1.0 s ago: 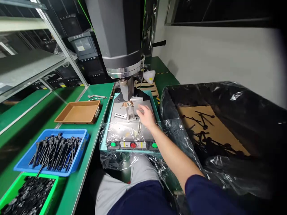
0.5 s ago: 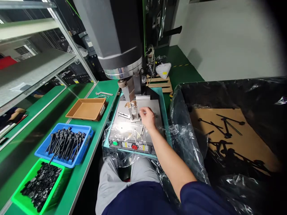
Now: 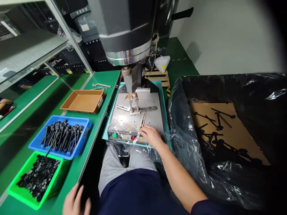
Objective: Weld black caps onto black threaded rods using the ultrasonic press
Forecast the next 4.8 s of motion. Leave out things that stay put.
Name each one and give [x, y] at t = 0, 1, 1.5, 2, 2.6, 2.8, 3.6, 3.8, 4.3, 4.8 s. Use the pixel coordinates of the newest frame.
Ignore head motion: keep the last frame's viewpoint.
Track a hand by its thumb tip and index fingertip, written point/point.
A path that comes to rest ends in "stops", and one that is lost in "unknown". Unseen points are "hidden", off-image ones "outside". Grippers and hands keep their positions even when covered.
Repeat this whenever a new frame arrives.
clear plastic sheet: [137, 139] [105, 190] [108, 214] [130, 205] [138, 191] [133, 192] [135, 160] stops
slim metal utility knife: [143, 119] [143, 119] [143, 119] [143, 119] [143, 119] [143, 119] [143, 119] [143, 119] [144, 116] [149, 106]
right hand: [141, 132]/[140, 135] outside outside outside outside outside [147, 121]/[145, 121] [146, 120]/[145, 121] [146, 119]/[147, 119] [154, 110]/[150, 112]

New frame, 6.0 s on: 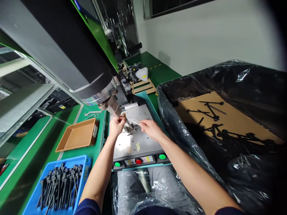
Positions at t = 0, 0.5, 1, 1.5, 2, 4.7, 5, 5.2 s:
slim metal utility knife: [134, 121] [134, 121] [133, 121] [131, 124] [138, 136] outside outside outside
left hand: [124, 119]/[125, 121] [124, 118]/[125, 121] [124, 118]/[125, 120] [123, 117]/[124, 121] [108, 149]/[109, 150] unknown
right hand: [140, 124]/[139, 128] [138, 123]/[141, 128] [138, 123]/[141, 129] [136, 125]/[139, 131] [141, 141]/[144, 145] outside outside outside

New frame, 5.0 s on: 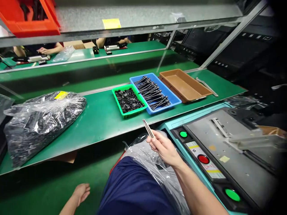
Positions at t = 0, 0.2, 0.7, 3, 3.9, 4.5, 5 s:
slim metal utility knife: [149, 130] [142, 125] [122, 125] [70, 63] hidden hidden hidden
left hand: [96, 165]/[94, 165] [110, 161]/[109, 164] [120, 121]/[121, 122] [89, 81]/[89, 81] [111, 114]/[113, 113] [166, 143]/[168, 142] [211, 143]/[209, 141]
right hand: [152, 138]/[147, 134] [148, 134]/[142, 129] [120, 127]/[120, 126] unknown

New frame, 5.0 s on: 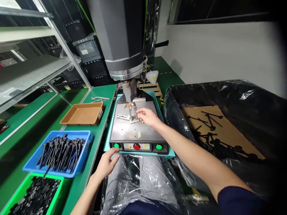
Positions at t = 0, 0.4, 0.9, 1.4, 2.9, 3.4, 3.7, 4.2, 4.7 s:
left hand: [119, 156]/[120, 151] [120, 148]/[121, 146] [119, 148]/[122, 147] [117, 148]/[120, 148] [118, 149]/[120, 149] [116, 150]/[119, 151] stops
right hand: [138, 117]/[135, 114] [133, 110]/[130, 106] [131, 111]/[130, 107] [129, 111]/[128, 107] [131, 113]/[130, 107] [127, 112]/[128, 108] [129, 112]/[130, 108] [127, 111]/[129, 107] [130, 112]/[131, 107]

